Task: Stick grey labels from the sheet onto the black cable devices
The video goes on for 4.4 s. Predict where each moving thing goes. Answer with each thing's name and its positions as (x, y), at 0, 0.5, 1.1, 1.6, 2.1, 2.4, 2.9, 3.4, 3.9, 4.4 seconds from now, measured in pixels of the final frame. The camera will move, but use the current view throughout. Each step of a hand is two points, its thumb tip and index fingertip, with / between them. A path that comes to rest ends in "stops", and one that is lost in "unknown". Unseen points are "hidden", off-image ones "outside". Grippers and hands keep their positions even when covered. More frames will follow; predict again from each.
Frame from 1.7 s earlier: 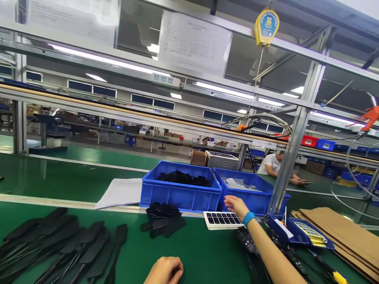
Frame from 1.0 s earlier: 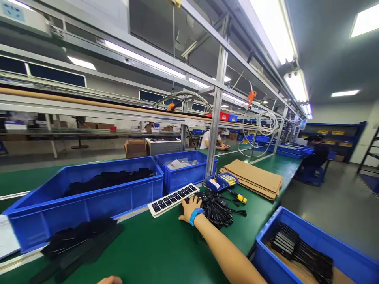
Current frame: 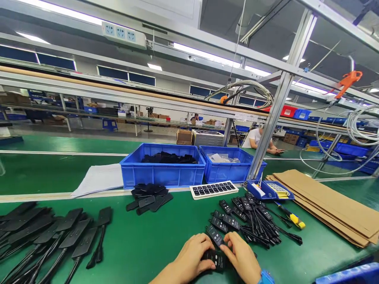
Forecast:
bunch of black cable devices: (217, 245) (215, 253) (215, 253) (215, 250) (213, 249) (213, 245) (210, 242) (326, 251) outside outside
left hand: (217, 273)/(217, 254) (210, 263)/(214, 242) (209, 271)/(213, 227) (208, 271)/(214, 229) (207, 273)/(215, 230) (207, 273)/(207, 221) (205, 258)/(204, 215) (207, 256)/(208, 226) (204, 257)/(208, 229) unknown
right hand: (223, 249)/(223, 249) (233, 239)/(230, 238) (235, 233)/(230, 223) (231, 229)/(227, 230) (225, 224)/(220, 214) (222, 240)/(216, 232) (209, 265)/(212, 221) (338, 245)/(298, 237) outside outside

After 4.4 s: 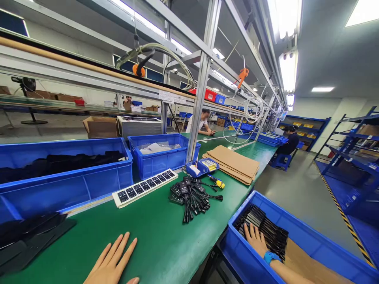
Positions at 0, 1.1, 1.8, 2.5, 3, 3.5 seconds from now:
bunch of black cable devices: hidden (155, 228) (148, 259) (142, 260) (146, 259) (141, 266)
right hand: (241, 240)/(241, 228) (168, 230)/(161, 215) (168, 246)/(160, 238) (168, 245)/(161, 252) (163, 242)/(156, 240) (178, 213)/(172, 209)

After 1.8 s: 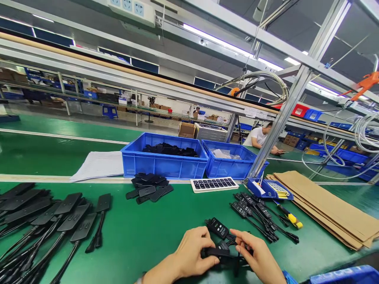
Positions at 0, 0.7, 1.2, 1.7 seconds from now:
left hand: (217, 265)/(216, 253) (204, 255)/(220, 234) (210, 266)/(215, 222) (207, 255)/(217, 224)
right hand: (235, 244)/(228, 232) (234, 243)/(227, 245) (227, 237)/(220, 232) (240, 220)/(234, 214)

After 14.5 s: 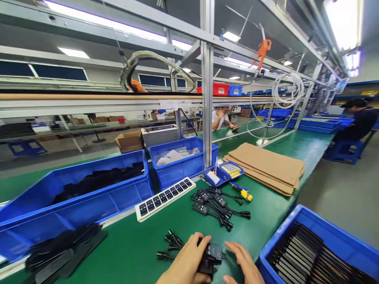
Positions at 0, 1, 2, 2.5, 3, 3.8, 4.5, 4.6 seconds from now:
bunch of black cable devices: (206, 259) (181, 238) (186, 245) (187, 241) (186, 242) (186, 234) (194, 254) (193, 255)
left hand: outside/(214, 240) (183, 244)/(183, 224) (188, 271)/(189, 230) (191, 267)/(189, 231) (182, 268)/(186, 222) (177, 247)/(182, 213) (186, 241)/(189, 222) (181, 238)/(187, 222)
right hand: (220, 277)/(217, 241) (188, 236)/(184, 226) (206, 215)/(203, 215) (209, 228)/(205, 231) (208, 217)/(204, 219) (186, 247)/(194, 214) (210, 228)/(206, 215) (208, 230)/(205, 216)

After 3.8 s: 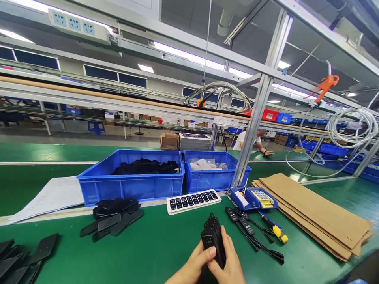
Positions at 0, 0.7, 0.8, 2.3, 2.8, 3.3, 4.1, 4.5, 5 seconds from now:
bunch of black cable devices: (214, 243) (217, 268) (215, 268) hidden hidden hidden hidden hidden hidden
small bunch of black cable devices: (242, 221) (242, 221) (242, 221) (242, 221) (242, 221) (242, 221) (219, 251) (222, 255) (215, 256)
left hand: (212, 250)/(211, 221) (214, 249)/(215, 233) (210, 244)/(212, 231) unknown
right hand: (209, 256)/(221, 226) (237, 249)/(230, 234) (233, 250)/(229, 235) unknown

